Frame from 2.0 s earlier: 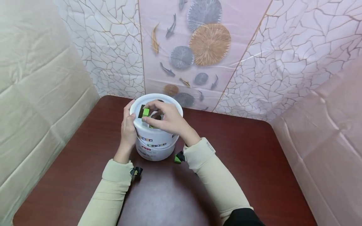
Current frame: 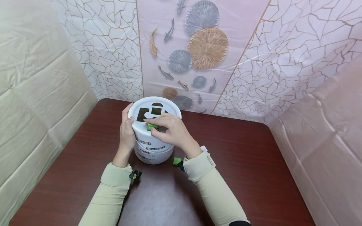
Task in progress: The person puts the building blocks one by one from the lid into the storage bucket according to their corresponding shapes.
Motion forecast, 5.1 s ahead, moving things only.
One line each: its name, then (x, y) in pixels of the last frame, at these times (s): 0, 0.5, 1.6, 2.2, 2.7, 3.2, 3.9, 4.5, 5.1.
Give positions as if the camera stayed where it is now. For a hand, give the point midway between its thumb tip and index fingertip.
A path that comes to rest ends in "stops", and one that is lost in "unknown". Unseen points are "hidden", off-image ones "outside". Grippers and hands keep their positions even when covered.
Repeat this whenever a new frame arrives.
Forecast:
yellow arch block: hidden hidden hidden (205, 157) (205, 157) (205, 157) (200, 156) (193, 150) (194, 154)
right hand: (152, 125) (154, 127) (153, 125) (155, 126) (172, 135) (203, 141) (201, 158) (194, 152) (199, 155)

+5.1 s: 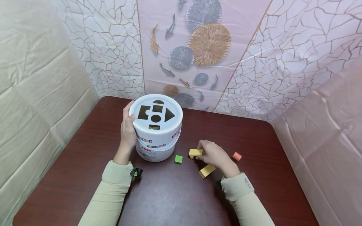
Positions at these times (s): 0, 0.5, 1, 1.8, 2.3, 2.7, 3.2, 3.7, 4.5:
yellow arch block: (196, 153) (192, 134) (167, 97) (140, 104) (140, 109) (141, 111) (142, 111) (141, 111) hidden
right hand: (200, 153) (196, 134) (176, 99) (149, 101) (148, 104) (148, 104) (147, 106) (147, 106) (149, 102)

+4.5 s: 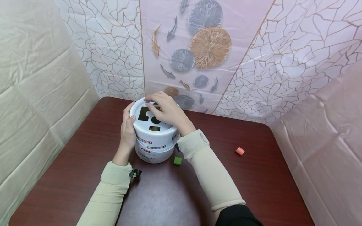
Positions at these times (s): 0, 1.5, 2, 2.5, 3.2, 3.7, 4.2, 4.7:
pink cube block: (204, 147) (204, 147) (204, 148) (204, 147) (203, 145) (202, 144) (195, 135) (184, 123)
right hand: (150, 103) (203, 136) (206, 147) (205, 148) (204, 146) (203, 144) (197, 136) (185, 124)

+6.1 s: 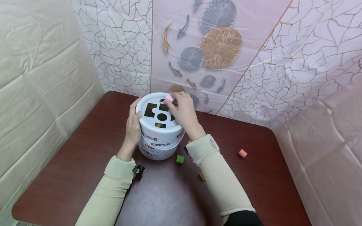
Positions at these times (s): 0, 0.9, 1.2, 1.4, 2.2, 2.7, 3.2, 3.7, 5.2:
pink cube block: (169, 99) (165, 100) (166, 99) (167, 100) (169, 105) (163, 108) hidden hidden hidden
yellow rectangular block: (202, 176) (202, 176) (202, 176) (202, 176) (202, 176) (202, 176) (202, 176) (202, 176) (170, 105)
right hand: (171, 98) (168, 97) (168, 98) (169, 99) (170, 105) (164, 107) (175, 112) (198, 140) (173, 105)

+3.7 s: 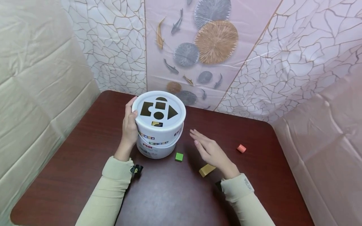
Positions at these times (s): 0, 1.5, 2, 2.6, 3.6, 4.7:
yellow rectangular block: (207, 169) (162, 104) (143, 109) (143, 107) (143, 111) hidden
right hand: (196, 138) (169, 103) (148, 104) (150, 102) (148, 107) (173, 114)

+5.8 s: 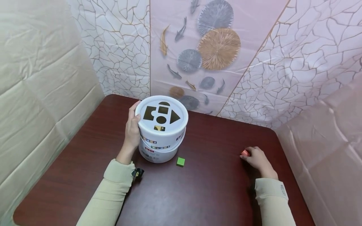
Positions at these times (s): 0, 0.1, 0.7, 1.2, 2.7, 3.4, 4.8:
orange cylinder block: (245, 153) (245, 153) (204, 120) (164, 114) hidden hidden hidden
green square block: (181, 162) (181, 162) (181, 162) (181, 162) (181, 162) (179, 163) (157, 127)
right hand: (245, 151) (245, 153) (204, 122) (166, 115) (181, 131) (183, 163) (161, 125)

